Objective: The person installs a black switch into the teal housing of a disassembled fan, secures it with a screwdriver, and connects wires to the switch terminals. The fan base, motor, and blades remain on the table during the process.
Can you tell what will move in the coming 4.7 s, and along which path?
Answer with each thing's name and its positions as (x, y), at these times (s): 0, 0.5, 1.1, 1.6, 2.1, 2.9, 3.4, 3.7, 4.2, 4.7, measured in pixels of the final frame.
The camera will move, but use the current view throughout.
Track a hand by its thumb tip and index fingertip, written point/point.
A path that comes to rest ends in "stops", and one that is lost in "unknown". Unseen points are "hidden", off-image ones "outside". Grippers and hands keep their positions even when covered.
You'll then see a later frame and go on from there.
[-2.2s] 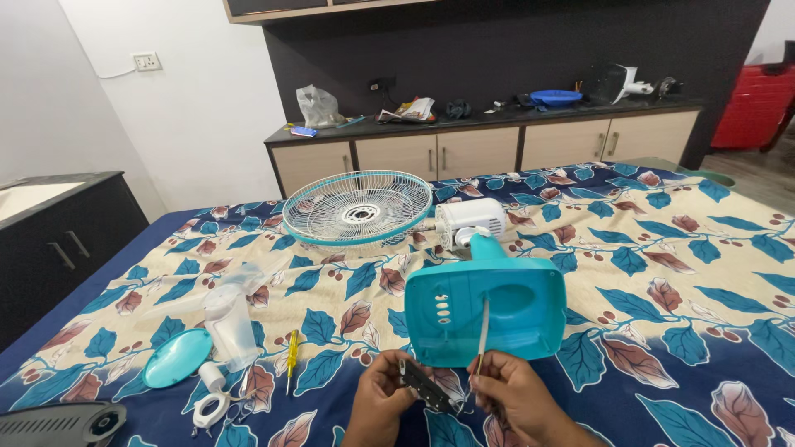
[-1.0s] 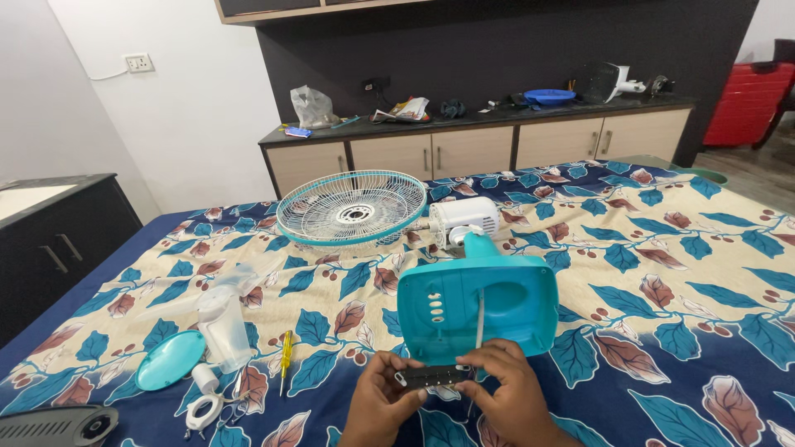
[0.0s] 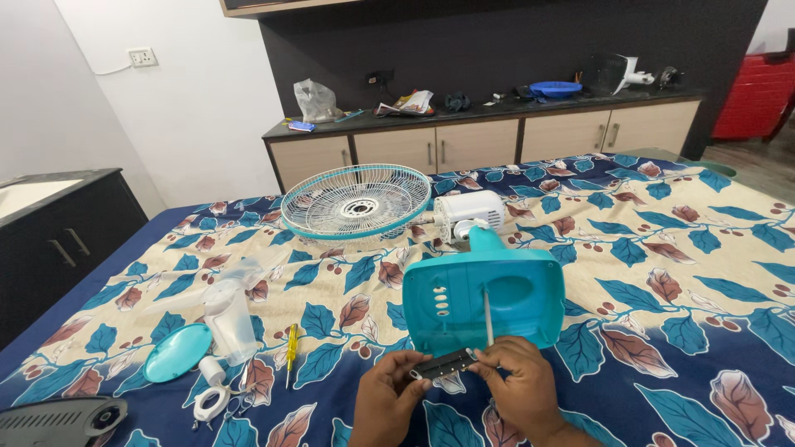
black switch with white buttons: (445, 365) (441, 365) (443, 363) (452, 363) (460, 367) (461, 374) stops
left hand: (429, 383)/(423, 358) (424, 382)/(415, 352) (424, 375)/(415, 359) (428, 378)/(427, 364) (436, 400)/(440, 380) (446, 402)/(442, 388) (446, 406)/(438, 397) (446, 400)/(435, 392) (442, 401)/(435, 392) (442, 397)/(446, 381)
right hand: (471, 367)/(477, 357) (469, 368)/(471, 362) (469, 379)/(460, 356) (474, 363)/(462, 337) (468, 371)/(460, 335) (471, 379)/(459, 348) (470, 384)/(458, 352) (469, 383)/(459, 351) (473, 379)/(464, 348) (472, 379)/(467, 348)

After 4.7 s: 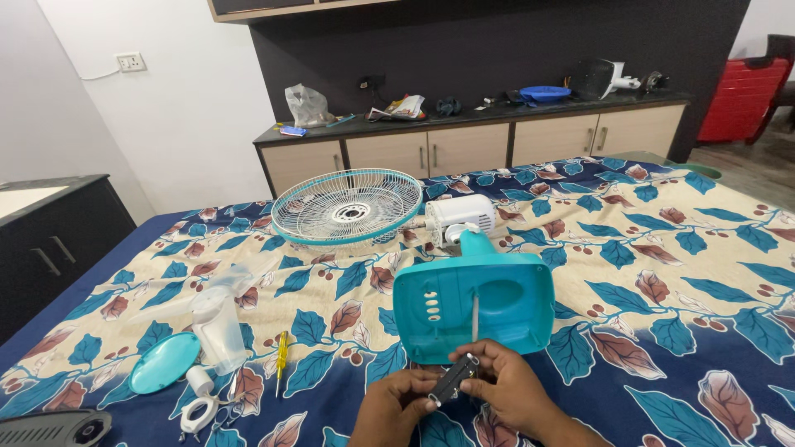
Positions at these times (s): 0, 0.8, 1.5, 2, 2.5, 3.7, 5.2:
black switch with white buttons: (455, 379) (454, 377) (437, 374) (442, 374) (433, 375) (430, 379) (446, 371)
white cable with colored wires: (475, 332) (474, 331) (472, 338) (478, 338) (476, 341) (475, 343) (491, 328)
left hand: (432, 403)/(437, 387) (433, 399)/(436, 383) (424, 389)/(423, 361) (427, 386)/(424, 361) (418, 378)/(422, 359) (415, 375)/(417, 358) (430, 392)/(431, 365)
right hand: (463, 384)/(457, 353) (463, 385)/(458, 355) (473, 384)/(453, 365) (471, 382)/(455, 360) (469, 391)/(450, 371) (461, 396)/(449, 383) (463, 380)/(458, 357)

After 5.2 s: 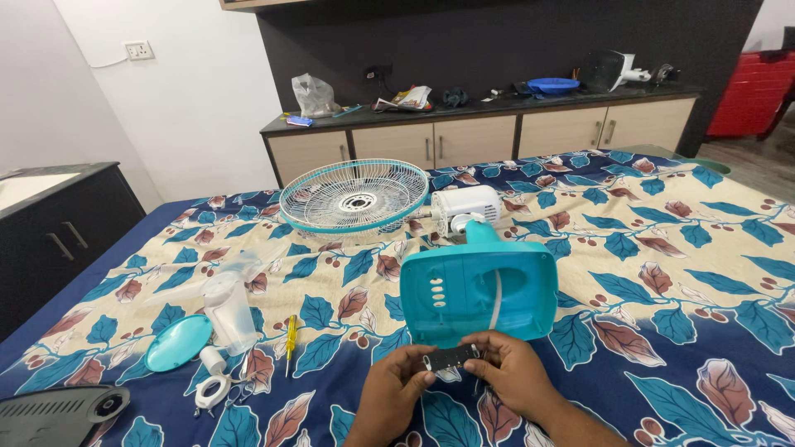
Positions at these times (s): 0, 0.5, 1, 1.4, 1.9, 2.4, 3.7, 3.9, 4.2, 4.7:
black switch with white buttons: (450, 358) (448, 377) (452, 383) (451, 384) (448, 378) (446, 357) (459, 369) (454, 365) (444, 362) (440, 368)
white cable with colored wires: (494, 317) (484, 330) (480, 330) (480, 329) (478, 327) (486, 317) (488, 324) (486, 324) (485, 324) (487, 332)
left hand: (434, 377)/(435, 351) (452, 394)/(448, 367) (455, 404)/(449, 377) (453, 402)/(445, 382) (452, 399)/(445, 377) (436, 382)/(429, 368) (435, 382)/(439, 378) (427, 365)/(438, 364) (411, 352)/(424, 354) (416, 365)/(415, 358)
right hand: (466, 366)/(461, 345) (460, 387)/(453, 360) (460, 388)/(452, 367) (460, 388)/(453, 372) (457, 388)/(451, 368) (471, 356)/(460, 325) (464, 374)/(464, 349) (459, 377)/(463, 349) (456, 380)/(464, 354) (465, 376)/(461, 363)

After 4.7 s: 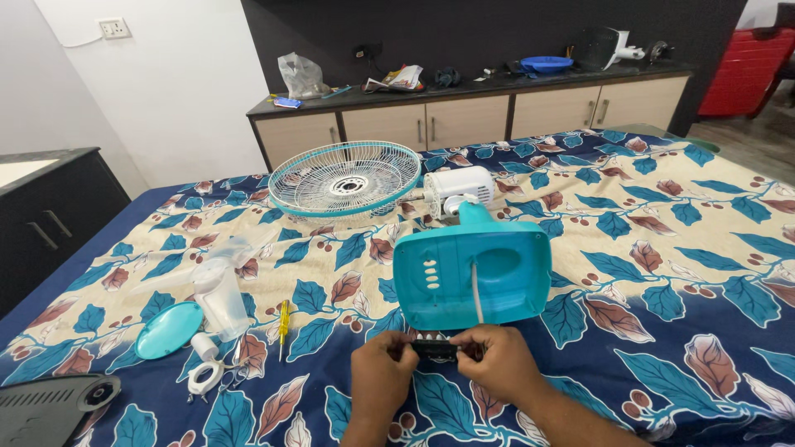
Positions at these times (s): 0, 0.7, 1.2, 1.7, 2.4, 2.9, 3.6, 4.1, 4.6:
black switch with white buttons: (434, 348) (434, 350) (433, 343) (434, 331) (426, 335) (424, 330) (431, 330) stops
white cable with colored wires: (479, 312) (478, 312) (477, 310) (485, 302) (494, 307) (490, 304) (489, 296) stops
left hand: (409, 345)/(408, 339) (409, 350)/(406, 341) (404, 344)/(403, 336) (413, 344)/(409, 327) (396, 330)/(398, 327) (394, 329)/(395, 324) (411, 340)/(406, 325) stops
right hand: (458, 355)/(454, 342) (465, 351)/(456, 340) (455, 358)/(453, 340) (462, 342)/(464, 319) (448, 359)/(458, 351) (450, 350)/(450, 341) (460, 336)/(457, 316) (467, 330)/(458, 326) (462, 340)/(460, 320)

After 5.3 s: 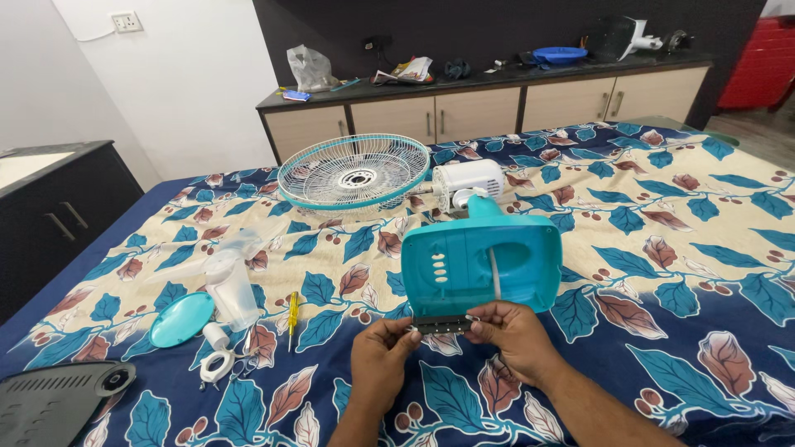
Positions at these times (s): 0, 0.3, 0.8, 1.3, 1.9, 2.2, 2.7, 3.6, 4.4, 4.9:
black switch with white buttons: (441, 325) (441, 324) (441, 333) (444, 338) (425, 329) (386, 347) (330, 350) stops
left hand: (417, 334)/(414, 323) (416, 330)/(413, 321) (426, 341)/(419, 318) (433, 342)/(440, 328) (414, 333)/(412, 328) (319, 326)/(316, 327) (270, 350)/(264, 345) (208, 382)/(202, 378) (260, 375)/(261, 368) (240, 370)/(243, 360)
right hand: (474, 325)/(468, 315) (474, 322)/(468, 315) (466, 327)/(457, 325) (472, 320)/(461, 298) (421, 355)/(430, 323) (390, 370)/(392, 345) (332, 368)/(335, 342) (339, 373)/(343, 353) stops

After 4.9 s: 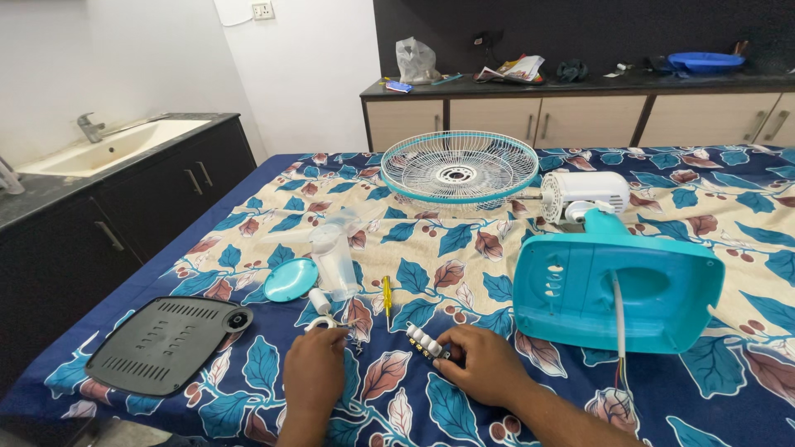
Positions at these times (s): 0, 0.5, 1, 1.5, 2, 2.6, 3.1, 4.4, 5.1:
black switch with white buttons: (426, 344) (426, 343) (429, 338) (431, 338) (431, 339) (430, 337) (430, 336) (535, 321) (539, 321)
left hand: (342, 340)/(345, 332) (345, 341)/(346, 329) (343, 328)/(350, 318) (349, 327)/(355, 323) (345, 335)/(365, 329) (356, 333)/(363, 333) (354, 330)/(367, 322) (517, 323)/(526, 330) (539, 344)/(545, 350)
right hand: (438, 366)/(441, 352) (438, 365)/(440, 352) (441, 357)/(443, 345) (442, 356)/(444, 346) (441, 357)/(444, 345) (442, 356)/(445, 346) (442, 356)/(444, 344) (535, 354)/(553, 347) (548, 350)/(544, 330)

